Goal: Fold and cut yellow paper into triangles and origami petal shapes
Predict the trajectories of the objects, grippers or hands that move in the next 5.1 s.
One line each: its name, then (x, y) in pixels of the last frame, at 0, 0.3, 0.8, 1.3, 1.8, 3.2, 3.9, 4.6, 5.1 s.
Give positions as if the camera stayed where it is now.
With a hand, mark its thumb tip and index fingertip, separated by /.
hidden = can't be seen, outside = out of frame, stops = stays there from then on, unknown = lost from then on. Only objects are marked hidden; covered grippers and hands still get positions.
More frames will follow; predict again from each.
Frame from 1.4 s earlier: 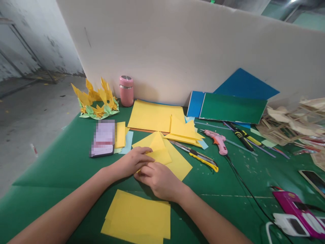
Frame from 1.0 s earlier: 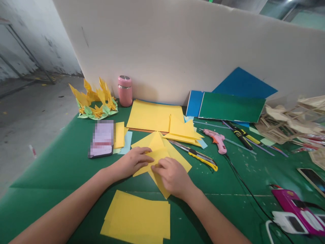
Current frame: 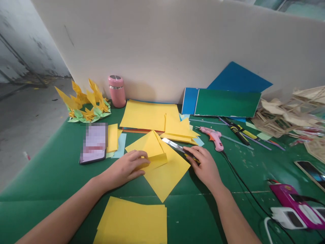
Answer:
yellow utility knife: (187, 152) (195, 150) (187, 159) (185, 157) (186, 159) (176, 166) (170, 170) (155, 179) (184, 151)
left hand: (145, 169)/(149, 165) (145, 169)/(149, 166) (145, 170)/(151, 165) (144, 164)/(151, 165) (145, 164)/(153, 162) (144, 164)/(151, 164) (145, 164)/(150, 165) (145, 164)/(150, 166) (146, 179)/(151, 156)
right hand: (189, 154)/(183, 148) (197, 155)/(190, 147) (180, 162)/(171, 158) (183, 158)/(170, 158) (184, 160)/(172, 160) (174, 167)/(162, 167) (171, 171)/(159, 170) (156, 181)/(146, 180) (186, 153)/(178, 148)

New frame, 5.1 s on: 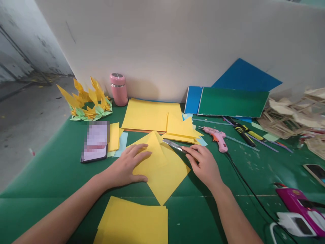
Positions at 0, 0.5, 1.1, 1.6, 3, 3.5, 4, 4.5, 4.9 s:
yellow utility knife: (186, 151) (192, 155) stops
folded yellow paper: (153, 150) (153, 150) (153, 161) (157, 154) (178, 130) stops
yellow paper sheet: (164, 176) (164, 176) (164, 176) (164, 176) (158, 167) (157, 172) (161, 168) (159, 170) (157, 172)
left hand: (147, 178)/(152, 155) (147, 177)/(152, 152) (144, 173)/(146, 154) (142, 160)/(144, 162) (144, 193)/(148, 196) (141, 178)/(148, 164) (144, 176)/(150, 162) (144, 172)/(146, 166) (143, 169)/(143, 167)
right hand: (188, 153)/(180, 148) (170, 154)/(155, 145) (165, 146)/(153, 143) (180, 140)/(169, 146) (159, 145)/(155, 136) (153, 152)/(143, 143) (164, 147)/(165, 128) (163, 148)/(152, 147) (157, 163)/(149, 164)

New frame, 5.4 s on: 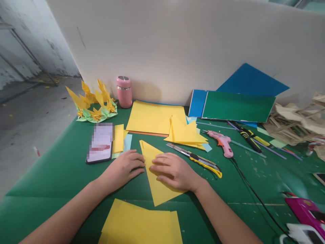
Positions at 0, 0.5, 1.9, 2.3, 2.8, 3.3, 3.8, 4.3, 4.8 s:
left hand: (145, 167)/(146, 169) (146, 168)/(145, 169) (145, 169)/(147, 158) (145, 168)/(147, 159) (146, 167)/(148, 159) (147, 166)/(150, 157) (149, 165)/(150, 157) (148, 166)/(149, 156) (148, 167)/(146, 150)
right hand: (157, 177)/(150, 170) (157, 178)/(149, 171) (156, 184)/(149, 177) stops

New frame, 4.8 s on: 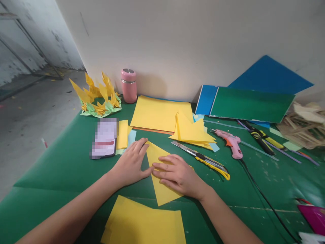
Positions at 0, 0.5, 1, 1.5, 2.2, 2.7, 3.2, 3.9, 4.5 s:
yellow paper sheet: (163, 173) (163, 173) (163, 173) (164, 178) (165, 179) (166, 173) (168, 173) (167, 178) (176, 143)
left hand: (151, 164)/(150, 147) (152, 164)/(150, 146) (150, 167)/(149, 149) (151, 167)/(150, 149) (150, 167)/(150, 148) (152, 167)/(148, 149) (153, 164)/(148, 150) (170, 154)/(168, 160) (157, 132)/(160, 135)
right hand: (160, 180)/(152, 174) (160, 180)/(152, 174) (161, 178)/(153, 175) (159, 159)/(150, 148) (156, 163)/(146, 146) (192, 169)/(181, 168) (197, 162)/(192, 165) (178, 159)/(176, 163) (199, 165)/(196, 141)

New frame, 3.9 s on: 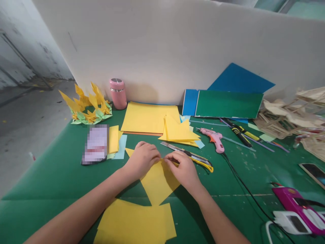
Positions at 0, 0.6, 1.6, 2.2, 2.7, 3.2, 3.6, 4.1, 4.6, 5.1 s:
yellow paper sheet: (157, 178) (159, 143) (147, 159) (147, 156) (149, 154) stops
left hand: (159, 155)/(158, 160) (142, 134)/(146, 137) (138, 159)/(143, 163) (138, 160)/(144, 155) (139, 161)/(144, 161) (139, 161)/(145, 162) (140, 160)/(145, 161) (140, 160)/(146, 162) stops
right hand: (167, 159)/(165, 163) (181, 162)/(180, 141) (157, 160)/(164, 165) (155, 155)/(163, 160) (158, 155)/(157, 151) (163, 164)/(156, 163) (163, 165)/(156, 164) (164, 165)/(157, 165) (164, 165)/(157, 165) (152, 174)/(147, 170)

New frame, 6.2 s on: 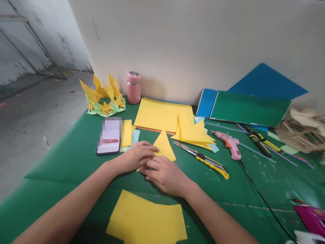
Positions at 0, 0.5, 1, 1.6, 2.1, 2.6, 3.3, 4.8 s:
yellow utility knife: (205, 159) (205, 159) (198, 155) (195, 157) (194, 157) (195, 161) (190, 163) (183, 165)
left hand: (153, 157)/(157, 160) (153, 159)/(157, 160) (155, 166)/(159, 154) (156, 169)/(154, 161) (155, 156)/(156, 158) stops
right hand: (145, 177)/(140, 172) (186, 163)/(180, 162) (197, 155)/(192, 149) (189, 158)/(179, 154) (187, 158)/(178, 156) (189, 161)/(180, 158) (183, 162)/(174, 160) (174, 166)/(168, 165)

